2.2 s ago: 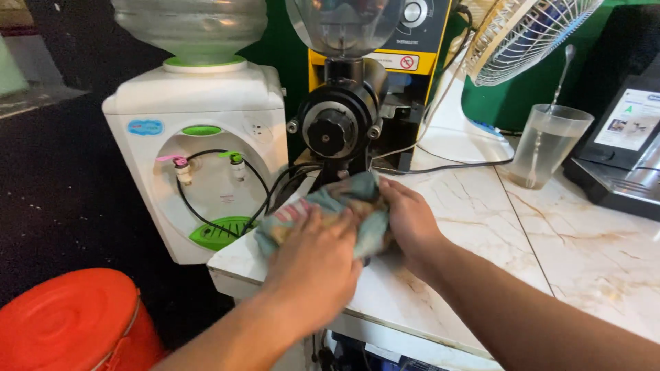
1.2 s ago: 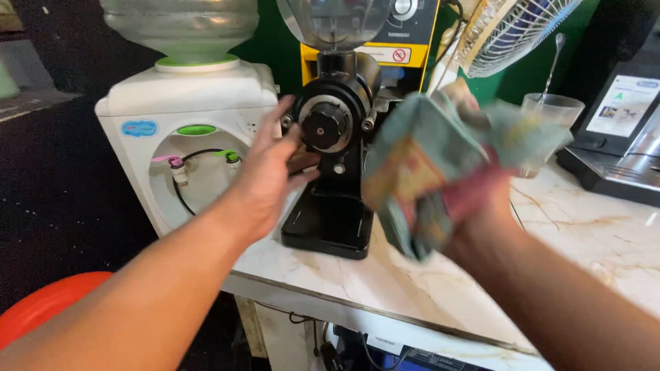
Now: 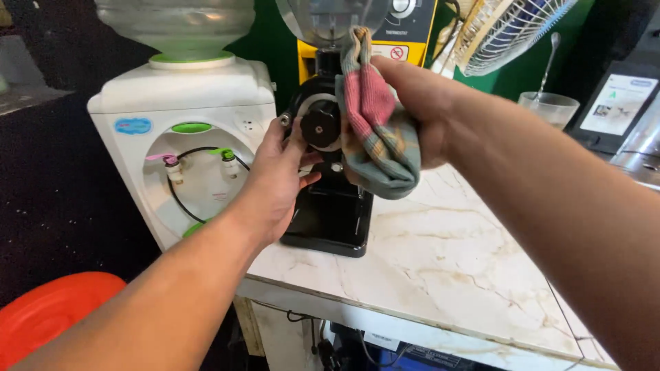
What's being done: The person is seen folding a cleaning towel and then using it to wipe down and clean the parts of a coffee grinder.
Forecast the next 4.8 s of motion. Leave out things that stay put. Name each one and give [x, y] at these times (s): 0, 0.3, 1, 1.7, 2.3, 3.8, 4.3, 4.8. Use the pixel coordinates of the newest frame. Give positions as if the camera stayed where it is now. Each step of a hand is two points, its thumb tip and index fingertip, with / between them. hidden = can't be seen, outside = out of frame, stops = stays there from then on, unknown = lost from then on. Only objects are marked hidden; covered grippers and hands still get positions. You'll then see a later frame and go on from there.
green patterned cleaning towel: [375, 124] [355, 132] [316, 249] [298, 126] [310, 114] [293, 147] [281, 158] [283, 177]
left hand: [300, 121]/[312, 123] [298, 121]/[309, 125] [317, 200]/[320, 211] [290, 82]/[299, 96] [315, 72]/[312, 101] [288, 63]/[291, 107] [273, 74]/[273, 101] [273, 97]/[292, 128]
right hand: [358, 59]/[344, 109] [338, 67]/[332, 113] [326, 185]/[324, 202] [369, 125]/[333, 137] [378, 118]/[329, 123] [367, 105]/[315, 121] [345, 109]/[295, 122] [355, 119]/[308, 136]

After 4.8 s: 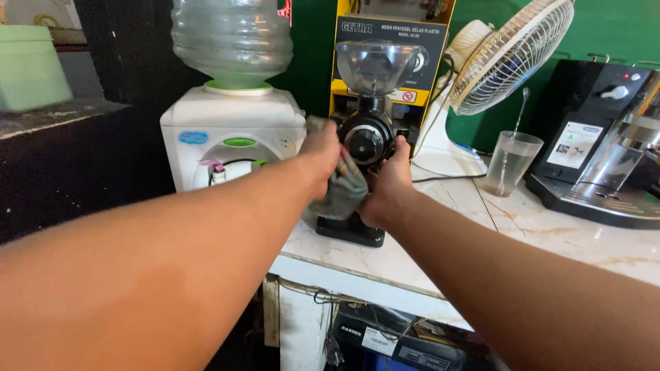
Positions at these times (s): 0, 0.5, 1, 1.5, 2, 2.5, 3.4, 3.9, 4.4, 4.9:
green patterned cleaning towel: [340, 180] [364, 215] [432, 192] stops
clear plastic grinder hopper: [373, 69] [373, 69] [363, 60] [371, 66] [373, 70] [370, 65] [379, 9] [468, 145] [566, 244] [643, 224]
round clear hopper lid: [376, 45] [376, 45] [363, 40] [372, 49] [375, 47] [372, 46] [434, 92] [475, 122] [559, 233] [640, 213]
left hand: [333, 120]/[341, 145] [352, 164]/[339, 173] [396, 63]/[352, 30] [405, 77]/[351, 38] [388, 48]/[339, 21] [395, 77]/[356, 37] [411, 31]/[375, 13] [505, 166]/[455, 104] [581, 210]/[536, 218] [659, 205]/[619, 199]
right hand: [401, 140]/[359, 151] [367, 195]/[372, 185] [403, 124]/[382, 142] [388, 119]/[365, 127] [392, 122]/[368, 126] [391, 120]/[369, 123] [392, 117]/[364, 126] [507, 161]/[453, 169] [618, 206]/[586, 224] outside

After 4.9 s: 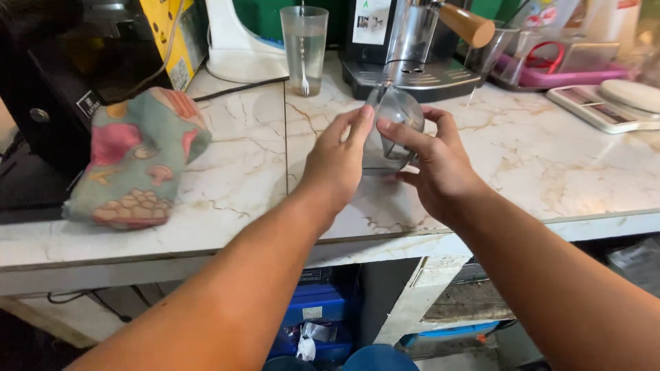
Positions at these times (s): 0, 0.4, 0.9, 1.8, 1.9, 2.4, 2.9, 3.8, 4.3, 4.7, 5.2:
green patterned cleaning towel: [139, 160] [139, 160] [139, 160] [139, 160] [139, 160] [139, 160] [139, 160] [219, 177] [281, 143] [468, 167] [495, 183]
clear plastic grinder hopper: [397, 132] [459, 151] [451, 155] [445, 162] [445, 163] [452, 162] [455, 165] [466, 166] [485, 166] stops
round clear hopper lid: [374, 124] [383, 96] [350, 183] [398, 193] stops
left hand: [367, 112]/[356, 115] [347, 103]/[358, 105] [348, 201]/[341, 181] [462, 188]/[411, 129] [453, 190]/[402, 130] [439, 192]/[402, 130] [425, 188]/[410, 153] [239, 198]/[202, 139] [284, 145]/[237, 113] [403, 129]/[414, 127] [425, 159]/[413, 138]
right hand: [391, 123]/[417, 112] [479, 106]/[436, 118] [443, 134]/[438, 140] [473, 135]/[432, 140] [467, 136]/[434, 139] [448, 137]/[448, 132] [418, 189]/[424, 139] [430, 177]/[440, 136] [429, 175]/[439, 137] [426, 156]/[432, 127] [478, 144]/[454, 138]

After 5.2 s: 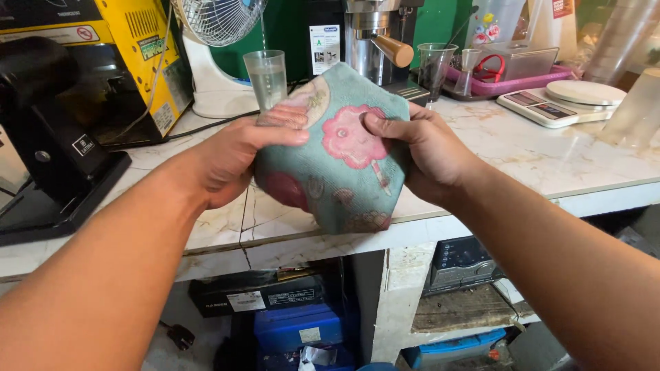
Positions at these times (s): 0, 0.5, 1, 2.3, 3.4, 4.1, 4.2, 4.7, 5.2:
green patterned cleaning towel: hidden [321, 215] [345, 210] [309, 224] [365, 164] [276, 170] [272, 166] [268, 163] [288, 167]
round clear hopper lid: [275, 167] [275, 167] [275, 167] [275, 167] [296, 178] hidden hidden hidden [286, 179]
left hand: [304, 133]/[316, 116] [310, 153]/[289, 136] [340, 197]/[326, 173] [306, 207]/[298, 186] [293, 187]/[289, 181] [308, 196]/[285, 173] [306, 195]/[289, 172] [300, 204]/[284, 181] [318, 200]/[278, 158]
right hand: [370, 118]/[356, 114] [368, 157]/[388, 135] [371, 187]/[365, 175] [321, 208]/[327, 174] [380, 174]/[378, 171] [312, 185]/[311, 165] [310, 180]/[313, 161] [311, 186]/[324, 177] [328, 152]/[335, 150]

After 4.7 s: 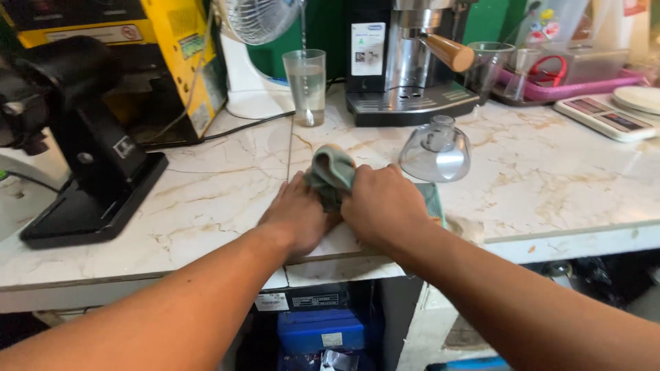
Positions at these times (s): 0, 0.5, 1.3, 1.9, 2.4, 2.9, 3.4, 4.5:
green patterned cleaning towel: [351, 188] [368, 181] [338, 167] [344, 173] [337, 182] [352, 184] stops
left hand: [341, 215]/[323, 189] [362, 212]/[319, 165] [347, 204]/[321, 179] [351, 211]/[325, 180] [343, 219]/[331, 203] [351, 217]/[341, 187] [347, 217]/[332, 191] [342, 216]/[325, 194]
right hand: [356, 198]/[369, 188] [374, 161]/[379, 159] [335, 170]/[339, 163] [334, 182]/[343, 173] [332, 190]/[337, 184] [344, 194]/[353, 177] [347, 199]/[358, 180] [347, 200]/[359, 166]

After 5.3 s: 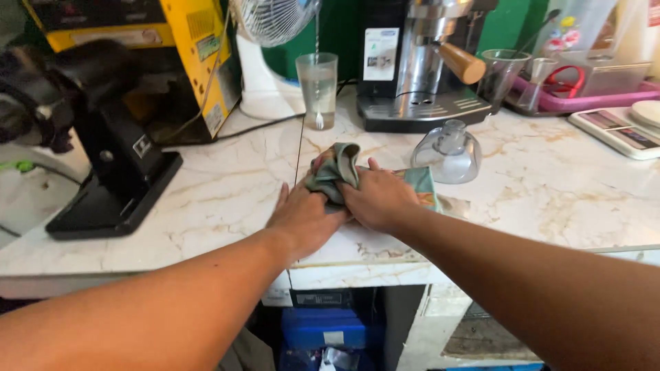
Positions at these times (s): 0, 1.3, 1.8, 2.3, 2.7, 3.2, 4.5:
green patterned cleaning towel: [349, 179] [334, 159] [347, 166] [337, 157] [356, 185] [364, 190] [348, 178]
left hand: [358, 207]/[347, 172] [322, 177]/[316, 179] [323, 178]/[320, 155] [313, 179]/[310, 173] [314, 181]/[311, 167] [322, 192]/[320, 169] [310, 188]/[309, 178]
right hand: [346, 188]/[360, 172] [336, 165]/[347, 165] [341, 171]/[347, 161] [333, 168]/[345, 173] [346, 196]/[358, 184] [355, 199]/[367, 186] [343, 189]/[349, 179]

